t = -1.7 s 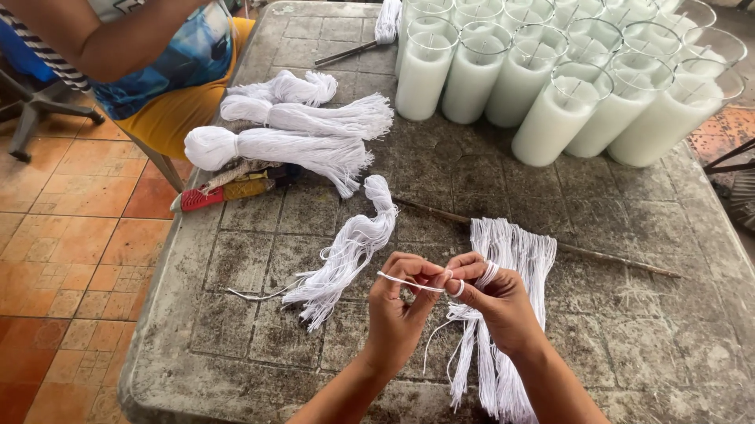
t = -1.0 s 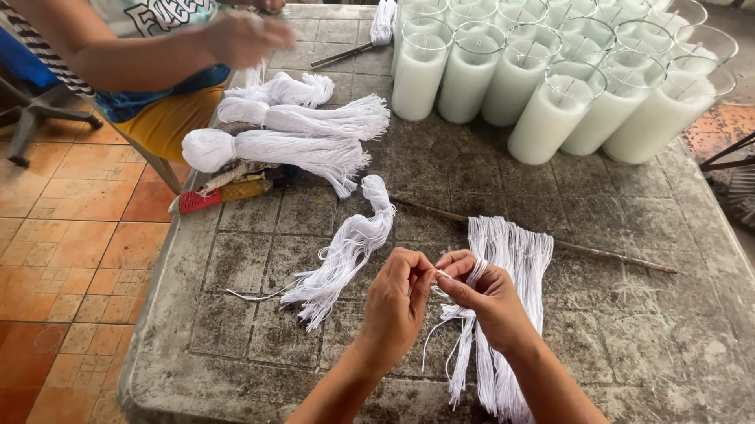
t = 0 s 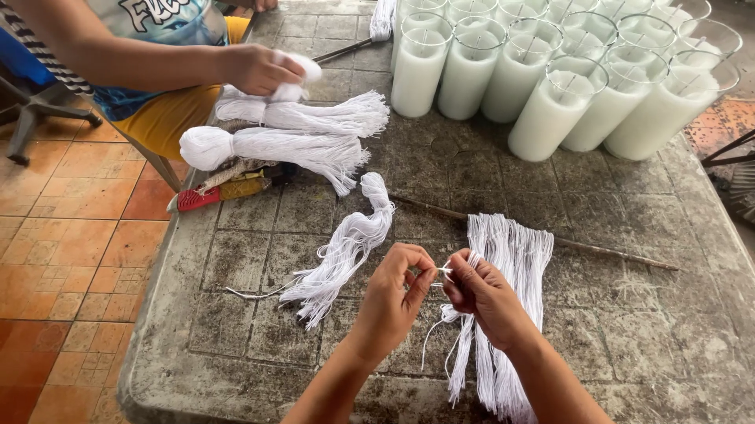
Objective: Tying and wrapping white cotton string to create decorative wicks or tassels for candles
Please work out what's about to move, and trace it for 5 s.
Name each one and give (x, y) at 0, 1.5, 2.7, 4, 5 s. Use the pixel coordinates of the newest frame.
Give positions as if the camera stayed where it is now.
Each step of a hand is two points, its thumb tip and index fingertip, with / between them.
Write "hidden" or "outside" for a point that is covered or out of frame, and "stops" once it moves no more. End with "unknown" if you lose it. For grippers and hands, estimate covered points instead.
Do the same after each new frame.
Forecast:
small knotted skein of white string: (348, 246) (348, 246) (348, 246) (405, 272) (422, 265)
bunch of tied white string loops: (473, 261) (465, 273) (492, 263) (476, 288) (489, 262)
single white string: (442, 270) (430, 284) (460, 260) hidden hidden
left hand: (432, 274)/(428, 274) (417, 287)/(419, 276) (445, 272)/(435, 268) (420, 265)/(411, 250) (439, 269)/(438, 255)
right hand: (454, 261)/(456, 276) (428, 289)/(431, 292) (510, 230)/(492, 226) (471, 247)/(463, 243) (440, 265)/(448, 257)

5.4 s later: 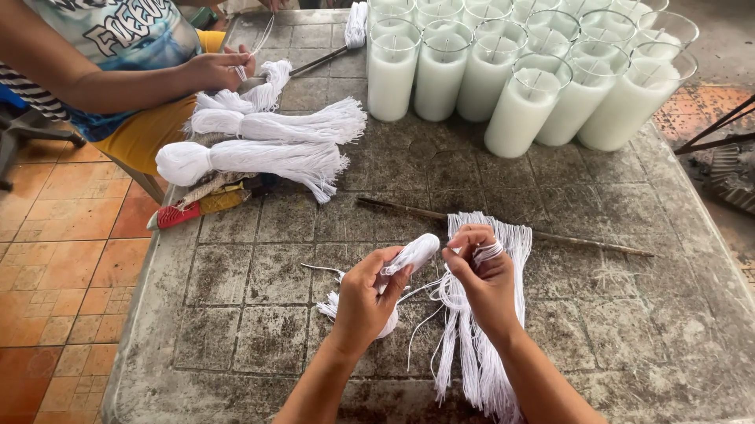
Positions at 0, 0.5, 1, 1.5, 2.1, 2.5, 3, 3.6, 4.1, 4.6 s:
small knotted skein of white string: (396, 264) (406, 266) (405, 265) (404, 262) (320, 241) stops
bunch of tied white string loops: (486, 253) (474, 262) (477, 261) (501, 281) (509, 275) (601, 243) (485, 271) (474, 280) (475, 280) (482, 274)
single white string: hidden hidden hidden (435, 263) (447, 258) (466, 241) (382, 271) (386, 272) (376, 274) (403, 273)
left hand: (411, 269)/(407, 254) (410, 272)/(411, 250) (409, 270)/(411, 248) (406, 269)/(406, 248) (385, 254)/(359, 215) (388, 267)/(405, 247) (362, 275)/(357, 274) (360, 275)/(353, 280) (349, 278)/(343, 280) (394, 277)/(391, 282)
right hand: (442, 252)/(452, 250) (431, 263)/(430, 246) (431, 265)/(436, 254) (443, 271)/(452, 269) (454, 261)/(463, 266) (538, 211)/(552, 216) (410, 287)/(403, 279) (388, 303)/(375, 282) (389, 301)/(372, 279) (399, 284)/(399, 280)

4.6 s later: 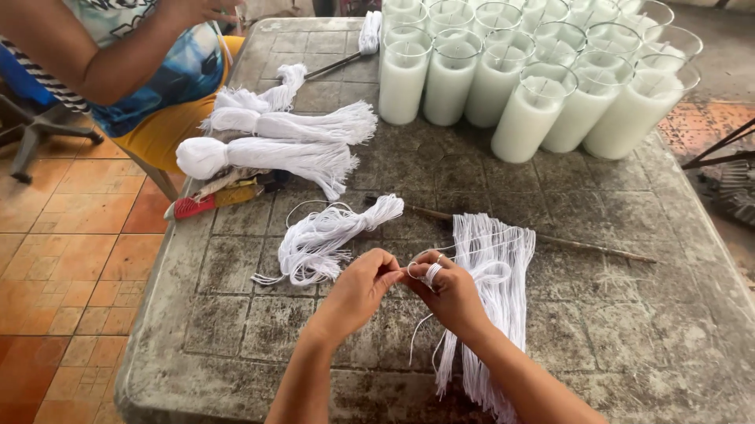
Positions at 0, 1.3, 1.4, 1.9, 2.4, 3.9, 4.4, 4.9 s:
bunch of tied white string loops: (486, 273) (505, 264) (512, 261) (507, 269) (464, 267) (472, 252) (458, 264) (476, 265)
single white string: (408, 270) (452, 242) (457, 234) (373, 346) (418, 297) (430, 260) (388, 267) (407, 273)
left hand: (400, 272)/(396, 277) (399, 264)/(414, 274) (376, 256)/(387, 263) (332, 237)/(331, 239) (417, 278)/(414, 274) (418, 274)/(425, 277) (406, 271)/(409, 266) (429, 276)/(433, 264)
right hand: (404, 281)/(404, 277) (491, 235)/(500, 250) (532, 218)/(533, 233) (576, 226)/(570, 235) (423, 279)/(421, 277) (436, 260)/(432, 248) (420, 280)/(420, 278) (440, 278)/(439, 274)

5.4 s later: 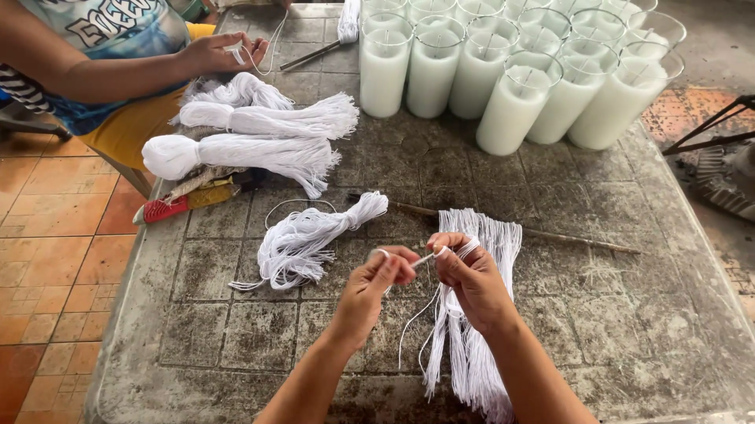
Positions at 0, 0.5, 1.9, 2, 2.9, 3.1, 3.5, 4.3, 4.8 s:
bunch of tied white string loops: (467, 249) (490, 244) (437, 262) (436, 265) (444, 266) (443, 261) (441, 262) (434, 277) (449, 264)
single white string: (422, 259) (397, 284) (401, 264) (398, 263) (395, 261) (402, 268) (401, 268) (402, 288) (414, 276)
left hand: (396, 264)/(412, 274) (354, 243)/(343, 250) (397, 262)/(395, 263) (386, 257)/(388, 257) (373, 257)/(363, 249) (391, 272)/(388, 263) (393, 277)/(385, 266) (408, 286)/(403, 285) (406, 273)/(397, 262)
right hand: (441, 251)/(436, 251) (466, 234)/(463, 232) (417, 260)/(415, 272) (413, 263)/(410, 276) (413, 265)/(407, 272) (425, 256)/(402, 261) (410, 275)/(410, 282) (452, 251)/(413, 236) (481, 240)/(436, 213)

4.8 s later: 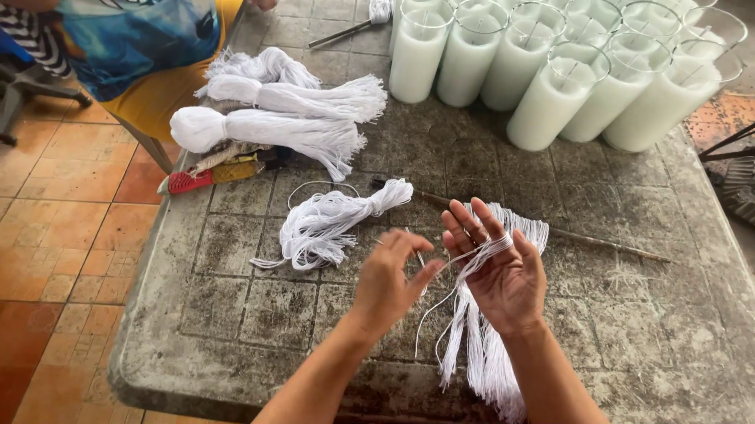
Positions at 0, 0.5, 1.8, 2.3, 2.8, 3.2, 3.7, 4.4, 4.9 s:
small knotted skein of white string: (334, 219) (347, 225) (384, 231) (339, 224) (347, 229) stops
bunch of tied white string loops: (484, 254) (475, 289) (516, 235) (568, 237) (630, 241) (462, 246) (452, 257) (469, 263) (575, 235)
single white string: hidden hidden (462, 222) (500, 220) (502, 233) (405, 260) (424, 259) (437, 260) (473, 230)
left hand: (436, 261)/(427, 249) (388, 232)/(381, 223) (389, 229)/(390, 229) (370, 215)/(361, 206) (414, 256)/(430, 232) (380, 257)/(377, 253) (414, 261)/(410, 267) (433, 257)/(436, 260) (415, 248)/(430, 256)
right hand: (521, 233)/(474, 202) (481, 231)/(459, 231) (479, 226)/(481, 225) (526, 219)/(525, 222) (593, 205)/(600, 203) (434, 265)/(435, 262) (422, 267)/(410, 255) (433, 270)/(431, 283) (523, 212)/(528, 223)

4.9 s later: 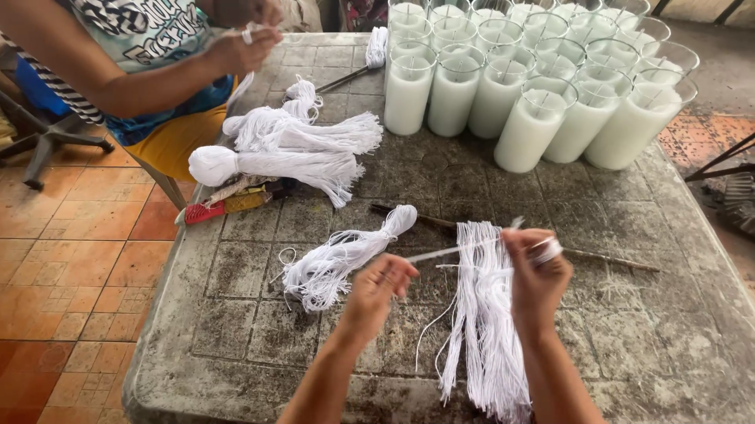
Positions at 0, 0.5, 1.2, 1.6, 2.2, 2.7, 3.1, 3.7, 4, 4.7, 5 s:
bunch of tied white string loops: (546, 251) (460, 266) (430, 288) (497, 253) (488, 244) (462, 261) (475, 255) (468, 254) (466, 259) (459, 281) (456, 266)
single white string: (454, 250) (422, 271) (384, 284) (428, 270) (428, 265) (436, 263) (441, 251) (437, 256) (436, 255) (431, 261) (426, 260)
left hand: (401, 268)/(416, 276) (414, 276)/(417, 277) (408, 289)/(409, 285) (452, 266)/(463, 257) (465, 304)/(462, 311) (428, 255)/(428, 260) (439, 262)/(440, 252) (426, 253)/(426, 254) (429, 252)/(428, 257) (423, 250)/(426, 254) (418, 249)/(418, 252)
right hand: (499, 232)/(504, 241) (413, 281)/(422, 251) (399, 310)/(386, 303) (465, 265)/(469, 258) (461, 245)/(463, 248) (435, 266)/(436, 270) (449, 257)/(440, 261) (452, 254)/(448, 258) (441, 259)/(441, 269) (453, 263)/(429, 268) (436, 266)/(428, 272)

